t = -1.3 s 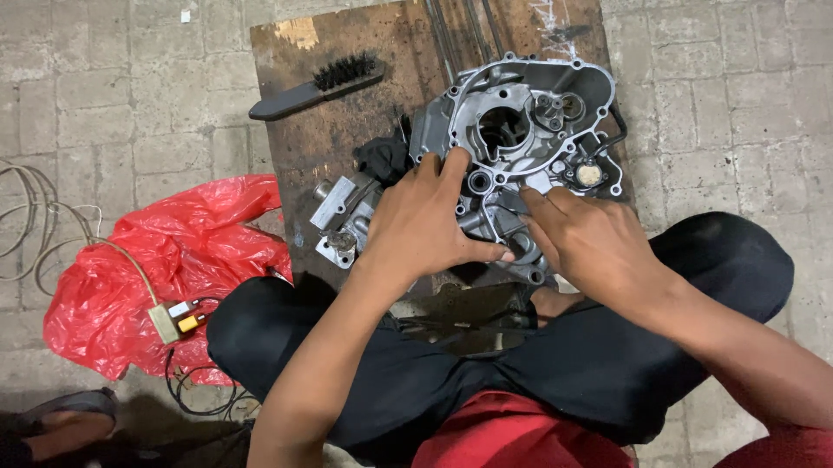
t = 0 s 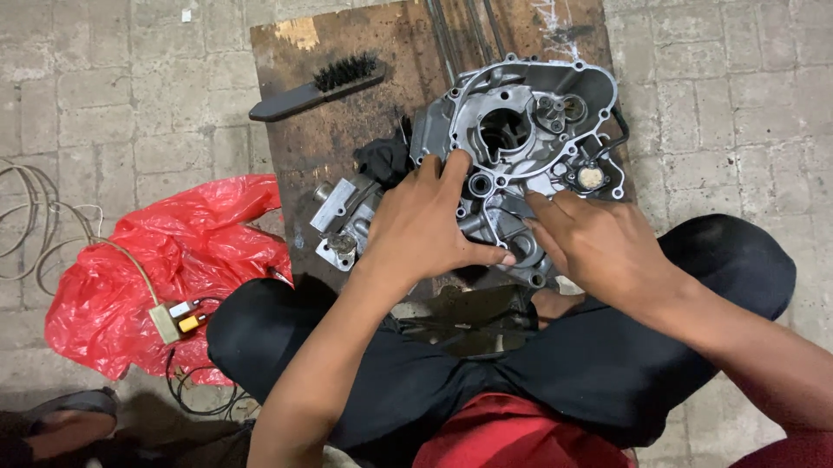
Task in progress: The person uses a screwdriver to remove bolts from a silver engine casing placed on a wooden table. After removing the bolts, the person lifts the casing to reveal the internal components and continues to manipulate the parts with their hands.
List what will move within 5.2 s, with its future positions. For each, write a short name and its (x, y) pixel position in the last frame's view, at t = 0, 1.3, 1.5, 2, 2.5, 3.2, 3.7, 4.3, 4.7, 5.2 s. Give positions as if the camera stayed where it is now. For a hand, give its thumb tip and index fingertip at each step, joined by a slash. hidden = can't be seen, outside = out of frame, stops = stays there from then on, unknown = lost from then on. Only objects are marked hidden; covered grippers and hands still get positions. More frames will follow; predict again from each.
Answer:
flat grey scraper blade: (519, 207) (521, 205) (521, 206) (523, 207) (527, 211) (519, 206) (519, 208) (552, 210) (538, 214) (518, 200)
left hand: (505, 258)/(462, 173) (507, 257)/(462, 172) (507, 257)/(462, 174) (506, 257)/(463, 172) (505, 257)/(462, 174) (508, 255)/(463, 171) (506, 258)/(461, 173) (500, 259)/(464, 170) (482, 234)/(468, 167) (479, 243)/(484, 162)
right hand: (538, 222)/(531, 198) (540, 222)/(532, 199) (539, 220)/(533, 196) (542, 222)/(534, 196) (541, 227)/(535, 203) (532, 220)/(526, 197) (528, 222)/(524, 199) (556, 212)/(541, 202) (553, 214)/(536, 211) (525, 204)/(520, 205)

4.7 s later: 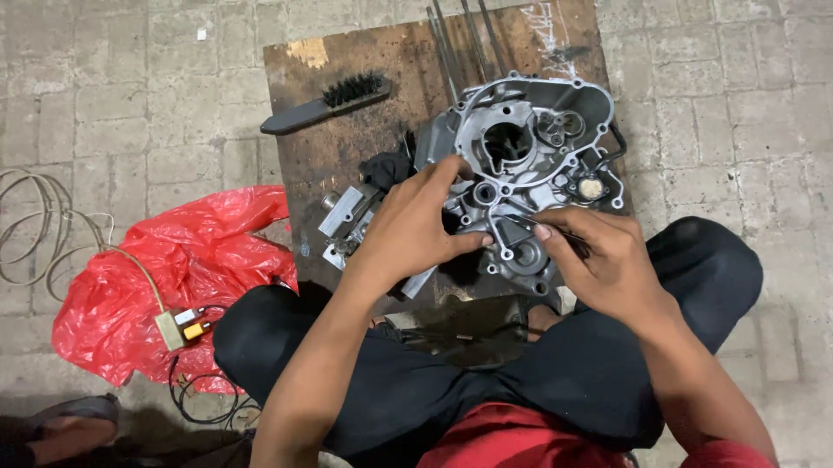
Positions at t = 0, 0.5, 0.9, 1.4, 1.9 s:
flat grey scraper blade: (531, 224) (512, 209) (492, 205) (485, 206) (476, 231)
right hand: (546, 223)/(529, 221) (518, 213)/(514, 214) (505, 217)/(495, 215) (503, 222)/(501, 222) (506, 232)/(507, 232)

